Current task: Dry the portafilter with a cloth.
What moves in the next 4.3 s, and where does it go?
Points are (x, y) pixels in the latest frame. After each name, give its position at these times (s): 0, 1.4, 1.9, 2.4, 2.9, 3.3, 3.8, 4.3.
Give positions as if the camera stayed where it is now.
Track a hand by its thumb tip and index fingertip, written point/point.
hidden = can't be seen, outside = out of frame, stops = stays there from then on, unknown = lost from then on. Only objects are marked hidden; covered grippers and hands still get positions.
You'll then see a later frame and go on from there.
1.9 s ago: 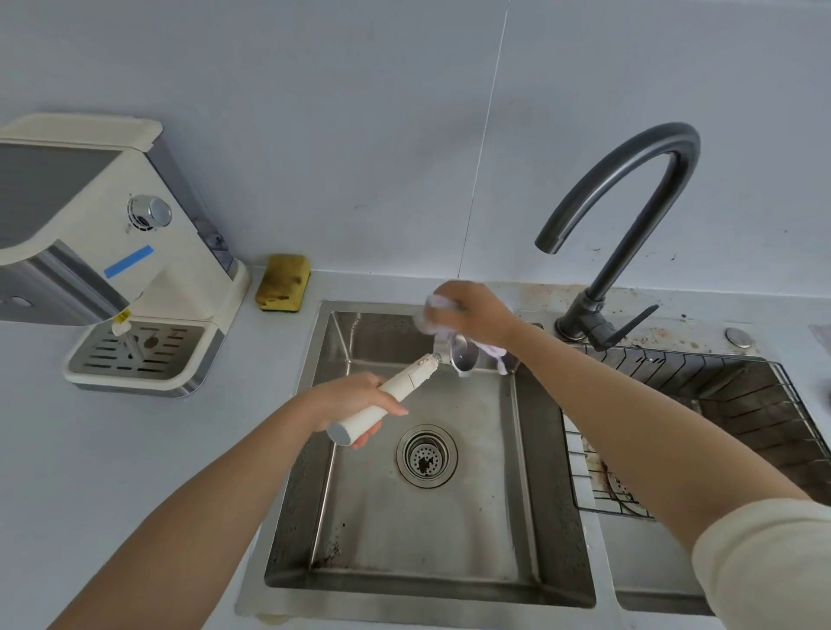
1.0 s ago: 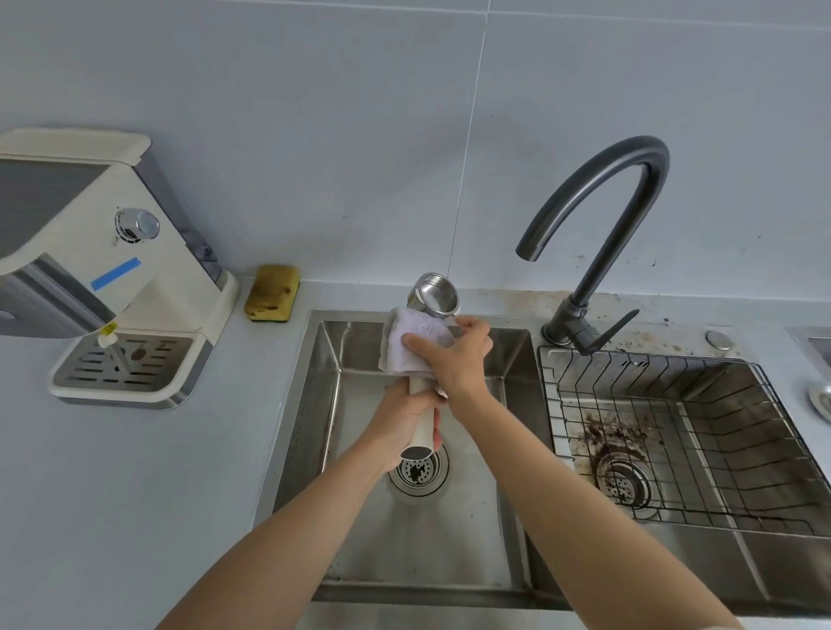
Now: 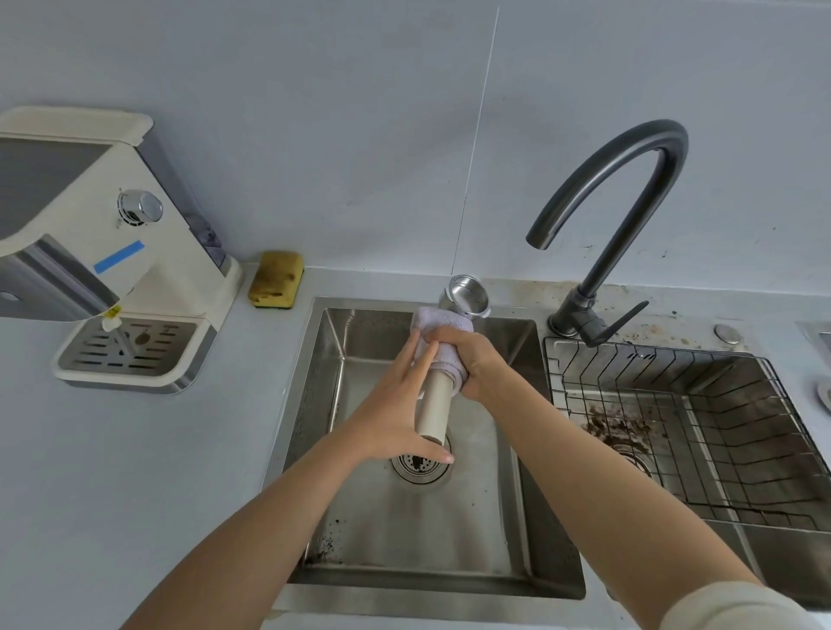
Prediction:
portafilter with cream handle: (443, 374) (409, 344) (401, 346) (392, 349) (350, 369) (349, 371) (348, 351) (349, 349)
pale lilac cloth: (441, 340) (418, 412) (414, 417) (425, 444) (442, 417) (444, 337) (387, 280) (399, 289)
left hand: (459, 456)/(434, 330) (428, 344)/(431, 363) (417, 339)/(417, 354) (409, 346)/(411, 359) (365, 356)/(369, 368) (362, 363)/(366, 373) (360, 346)/(361, 357) (362, 344)/(363, 353)
right hand: (419, 343)/(425, 343) (398, 417)/(393, 398) (391, 432)/(389, 405) (412, 467)/(408, 417) (423, 418)/(424, 405) (433, 311)/(429, 321) (374, 254)/(388, 264) (414, 273)/(428, 258)

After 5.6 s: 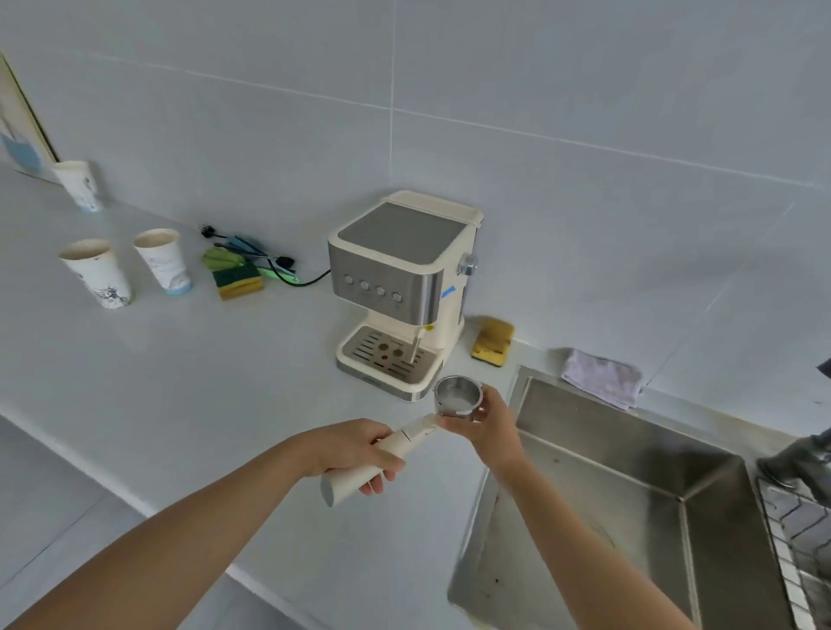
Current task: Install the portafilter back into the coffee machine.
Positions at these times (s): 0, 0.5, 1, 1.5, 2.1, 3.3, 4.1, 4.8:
portafilter with cream handle: (405, 438) (312, 377) (317, 339) (329, 317) (334, 309) (336, 304) (336, 329) (356, 339)
left hand: (403, 467)/(402, 460) (291, 401)/(288, 386) (288, 356)/(292, 346) (313, 328)/(311, 318) (321, 321)/(327, 315) (327, 314)/(341, 310) (343, 350)/(349, 340) (359, 361)/(367, 351)
right hand: (433, 421)/(457, 390) (345, 369)/(375, 344) (407, 237)/(431, 230) (424, 261)/(426, 267) (422, 260)/(427, 268) (424, 254)/(435, 266) (422, 259)/(429, 274) (421, 254)/(428, 261)

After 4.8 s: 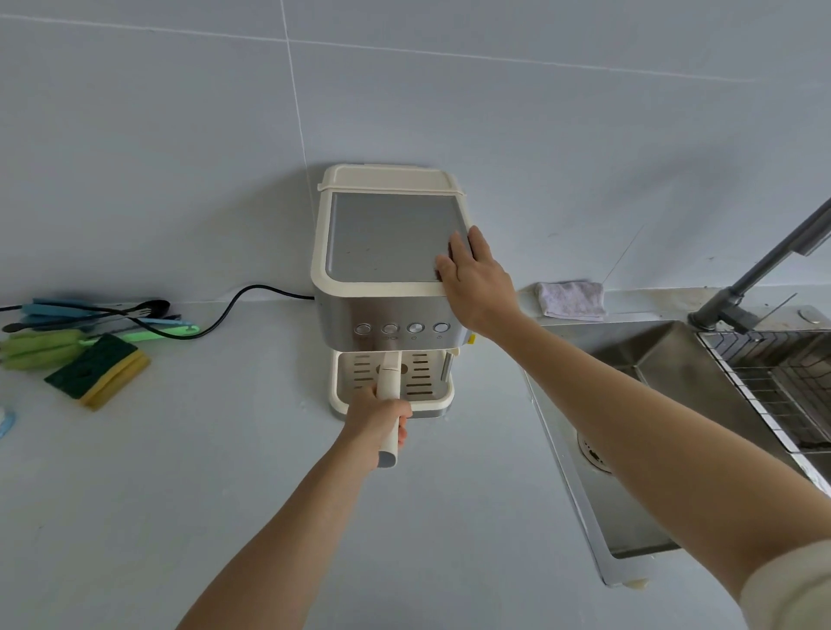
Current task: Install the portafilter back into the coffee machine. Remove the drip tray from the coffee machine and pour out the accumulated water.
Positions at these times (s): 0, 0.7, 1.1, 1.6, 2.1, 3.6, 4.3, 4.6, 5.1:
cream drip tray with red float: (393, 383) (393, 383) (393, 383) (392, 390) (394, 392) (520, 573) (523, 582) stops
slotted metal drip grate: (396, 374) (396, 374) (392, 375) (392, 383) (394, 385) (508, 557) stops
left hand: (404, 413)/(400, 396) (373, 382)/(379, 387) (370, 423)/(343, 377) (364, 424)/(343, 379) (368, 421)/(345, 362) outside/(441, 526) (521, 621)/(500, 538) (524, 616)/(502, 543) (517, 598)/(497, 548)
right hand: (444, 258)/(446, 262) (460, 300)/(479, 251) (456, 414)/(480, 353) (415, 422)/(425, 366) (423, 421)/(429, 368) outside/(571, 505) (546, 620)/(525, 544) (534, 618)/(515, 553) (531, 616)/(514, 547)

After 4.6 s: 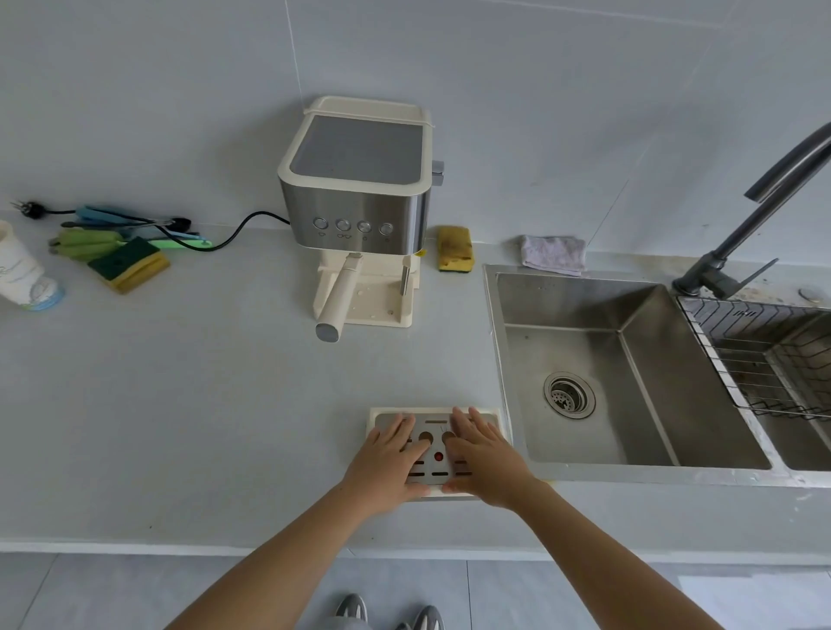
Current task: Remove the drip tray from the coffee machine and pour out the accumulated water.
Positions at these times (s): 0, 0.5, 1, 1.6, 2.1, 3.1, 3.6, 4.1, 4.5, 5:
cream drip tray with red float: (436, 455) (436, 455) (436, 455) (436, 455) (436, 455) (438, 450) (478, 407) (590, 355) (648, 335) (660, 327)
slotted metal drip grate: (436, 448) (435, 446) (341, 424) (300, 454) (313, 451) (295, 451) stops
left hand: (432, 479)/(429, 428) (428, 464)/(424, 431) (323, 434)/(322, 411) (280, 468)/(284, 443) (311, 465)/(307, 409) (402, 500)/(375, 397) (435, 453)/(424, 354) (557, 398)/(534, 317) (617, 370)/(587, 302) (645, 345)/(590, 291)
right hand: (440, 481)/(439, 438) (436, 477)/(438, 431) (336, 454)/(346, 410) (290, 482)/(305, 438) (318, 465)/(332, 395) (464, 503)/(501, 408) (498, 466)/(543, 380) (612, 400)/(640, 325) (677, 374)/(665, 316) (693, 361)/(662, 325)

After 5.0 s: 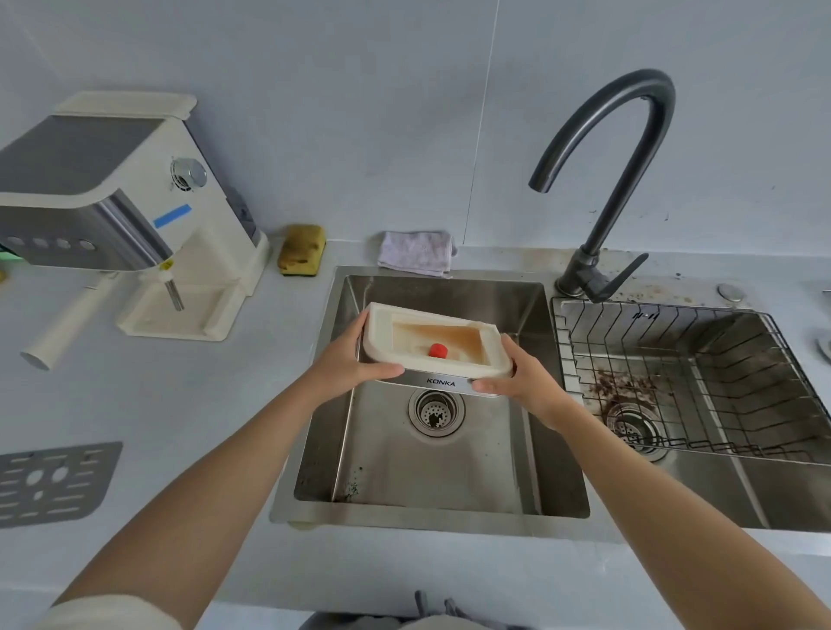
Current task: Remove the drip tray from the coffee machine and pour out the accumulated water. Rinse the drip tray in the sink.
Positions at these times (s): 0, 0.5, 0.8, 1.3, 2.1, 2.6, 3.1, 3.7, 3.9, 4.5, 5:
cream drip tray with red float: (436, 348) (434, 349) (436, 347) (432, 355) (421, 364) (424, 358) (440, 337) (482, 310) (495, 297) (503, 289) (494, 292)
left hand: (406, 371)/(377, 304) (408, 346)/(388, 294) (412, 332)/(398, 288) (440, 316)/(406, 283) (430, 299)/(388, 295) (416, 291)/(395, 304) (393, 312)/(397, 320) (438, 300)/(437, 296) (453, 289)/(454, 285) (464, 282)/(463, 276) (454, 287)/(455, 280)
right hand: (466, 390)/(470, 341) (465, 388)/(464, 362) (463, 388)/(461, 371) (452, 388)/(442, 397) (452, 373)/(427, 407) (450, 372)/(442, 401) (461, 383)/(494, 325) (621, 255)/(617, 280) (657, 237)/(639, 285) (621, 267)/(612, 278) (631, 273)/(625, 285)

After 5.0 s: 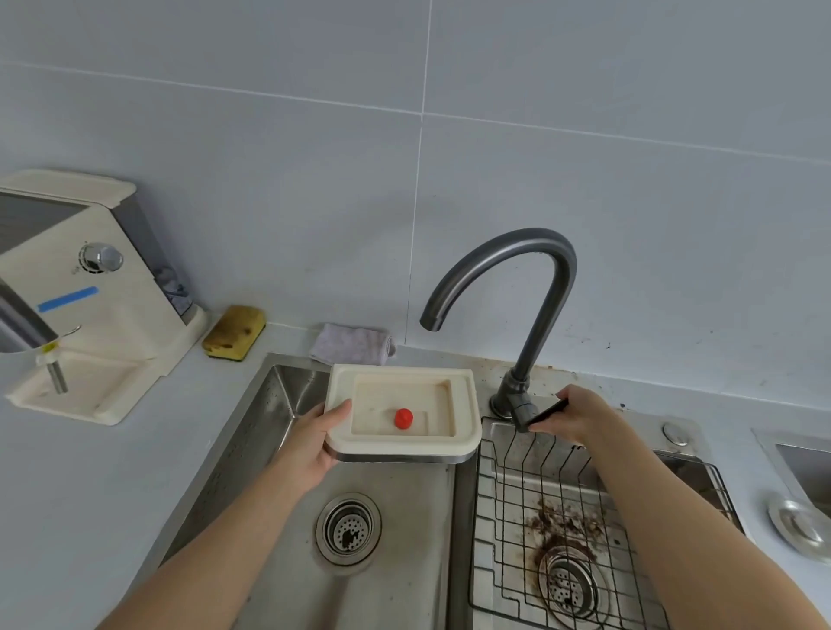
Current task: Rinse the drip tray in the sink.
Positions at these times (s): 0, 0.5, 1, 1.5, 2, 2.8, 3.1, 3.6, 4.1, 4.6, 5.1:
cream drip tray with red float: (403, 413) (401, 412) (396, 419) (372, 424) (363, 417) (421, 444) (443, 440) (474, 425) (477, 402) (452, 424) (423, 410)
left hand: (355, 405)/(357, 397) (352, 404)/(357, 397) (347, 410)/(350, 404) (323, 417)/(330, 406) (302, 402)/(319, 401) (358, 428)/(375, 434) (382, 420)/(396, 427) (415, 405)/(423, 409) (417, 379)/(427, 381) (396, 404)/(403, 407) (366, 390)/(375, 390)
right hand: (559, 406)/(557, 415) (556, 407)/(549, 414) (550, 395)/(527, 418) (438, 429)/(429, 412) (427, 420)/(420, 401) (486, 452)/(474, 432) (508, 453)/(498, 433) (542, 439)/(536, 418) (547, 420)/(545, 395) (520, 440)/(519, 416) (490, 428)/(487, 403)

